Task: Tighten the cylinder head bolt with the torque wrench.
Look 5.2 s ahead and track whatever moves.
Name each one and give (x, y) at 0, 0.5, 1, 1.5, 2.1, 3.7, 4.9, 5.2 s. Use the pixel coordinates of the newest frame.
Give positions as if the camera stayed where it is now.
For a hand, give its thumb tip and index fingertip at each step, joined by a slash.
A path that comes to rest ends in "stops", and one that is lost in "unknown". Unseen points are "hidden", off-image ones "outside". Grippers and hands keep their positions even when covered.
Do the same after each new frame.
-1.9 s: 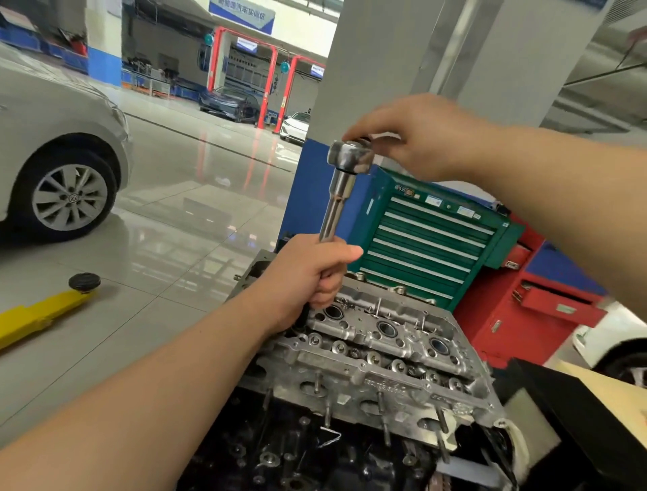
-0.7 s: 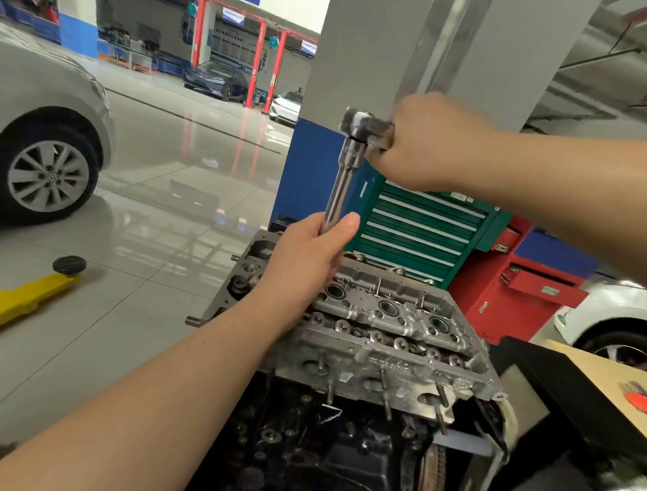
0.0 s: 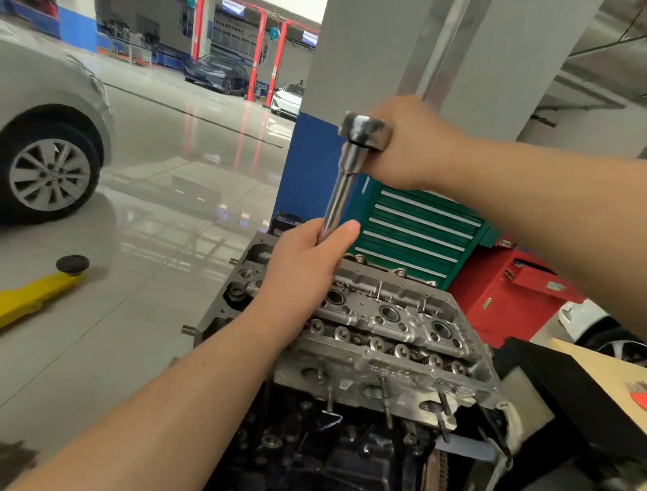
left hand: (357, 223)/(327, 254) (351, 220)/(328, 258) (357, 197)/(334, 229) (349, 206)/(338, 222) (363, 221)/(342, 222) unknown
right hand: (360, 150)/(386, 159) (373, 156)/(400, 166) (384, 142)/(404, 155) (381, 136)/(395, 152) (358, 148)/(384, 156) unknown

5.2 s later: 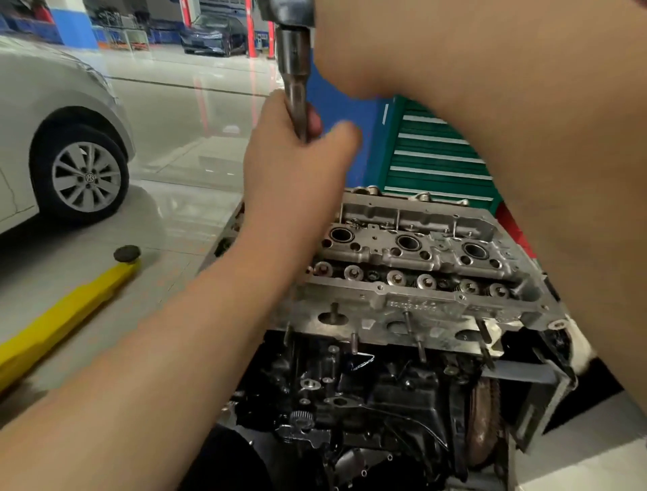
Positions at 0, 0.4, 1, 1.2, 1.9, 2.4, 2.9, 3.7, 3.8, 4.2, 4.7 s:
chrome ratchet wrench with extension bar and socket: hidden hidden hidden hidden (304, 57) (302, 63) (304, 67) (316, 67) (319, 74) (291, 64) (310, 66)

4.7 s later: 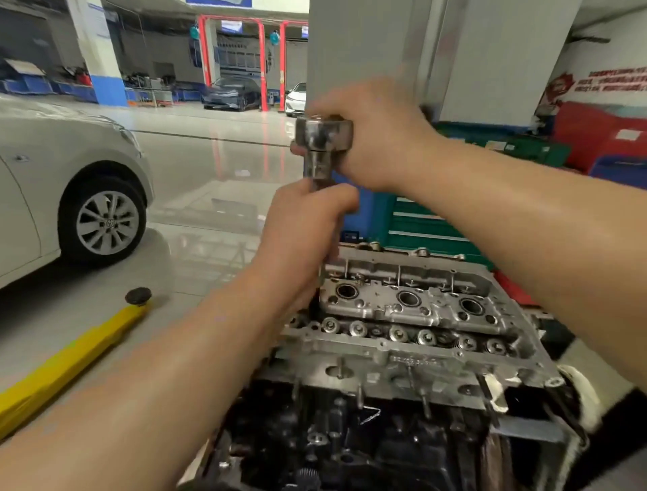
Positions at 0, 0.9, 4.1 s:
left hand: (358, 214)/(336, 212) (349, 215)/(328, 217) (352, 209)/(319, 224)
right hand: (328, 144)/(322, 142) (334, 131)/(347, 133) (343, 154)/(370, 146)

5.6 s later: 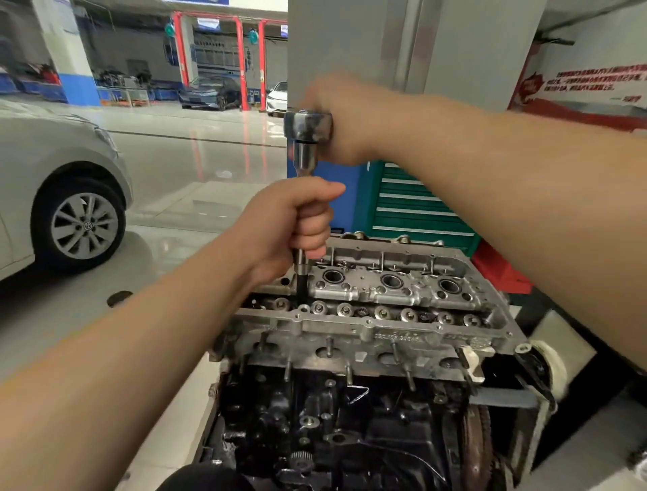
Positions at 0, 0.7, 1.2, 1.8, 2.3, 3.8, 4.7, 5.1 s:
chrome ratchet wrench with extension bar and socket: (305, 155) (296, 153) (299, 177) (299, 157) (314, 158) (291, 157) (301, 156) (307, 150)
left hand: (338, 193)/(298, 210) (327, 194)/(309, 211) (319, 202)/(310, 231) (328, 197)/(310, 232) (336, 200)/(310, 235) (322, 188)/(311, 222) (318, 193)/(312, 219) (319, 198)/(312, 226)
right hand: (299, 145)/(318, 148) (324, 135)/(341, 135) (240, 107)/(303, 136) (279, 94)/(272, 139) (293, 139)/(308, 171) (261, 102)/(279, 143) (327, 95)/(299, 107) (252, 156)/(237, 162)

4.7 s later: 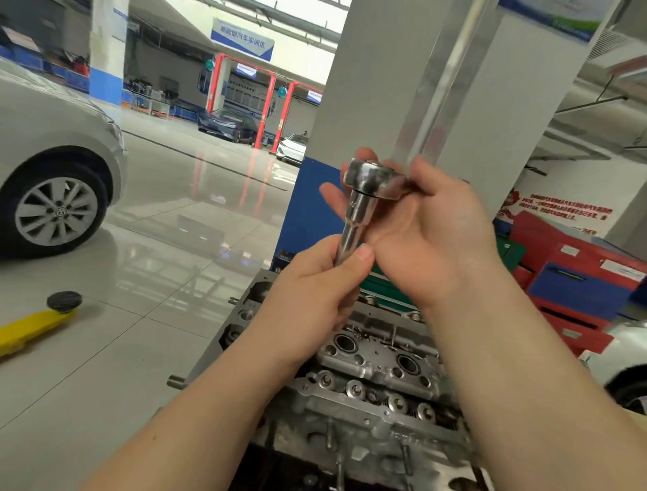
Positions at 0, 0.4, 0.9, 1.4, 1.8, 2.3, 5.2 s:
chrome ratchet wrench with extension bar and socket: (361, 207) (369, 203) (358, 200) (359, 213) (361, 180) (377, 187) (352, 229)
left hand: (373, 250)/(354, 277) (373, 256)/(353, 285) (370, 252)/(339, 282) (367, 249)/(353, 282) (364, 257)/(368, 272) (385, 261)/(353, 284) (379, 262)/(348, 293)
right hand: (403, 155)/(371, 158) (306, 192)/(282, 194) (263, 159)/(224, 101) (331, 184)/(308, 179) (323, 194)/(387, 187) (342, 204)/(340, 196) (314, 213)/(381, 205)

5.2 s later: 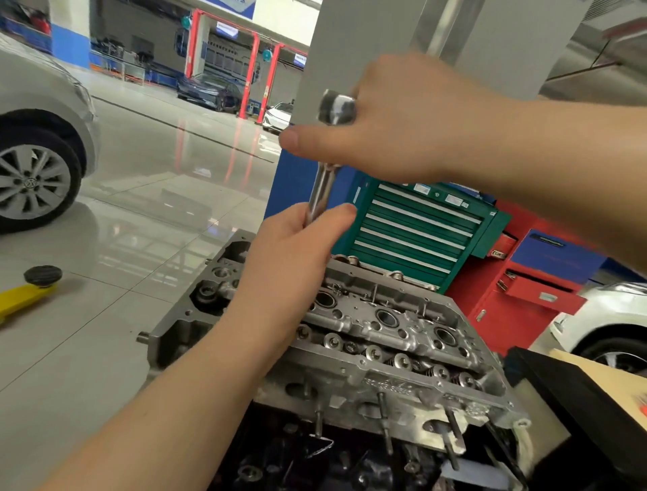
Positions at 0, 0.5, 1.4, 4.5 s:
chrome ratchet wrench with extension bar and socket: (326, 172) (345, 144) (338, 175) hidden
right hand: (281, 149)/(357, 146) (312, 176)/(333, 136) (308, 102)/(339, 135) unknown

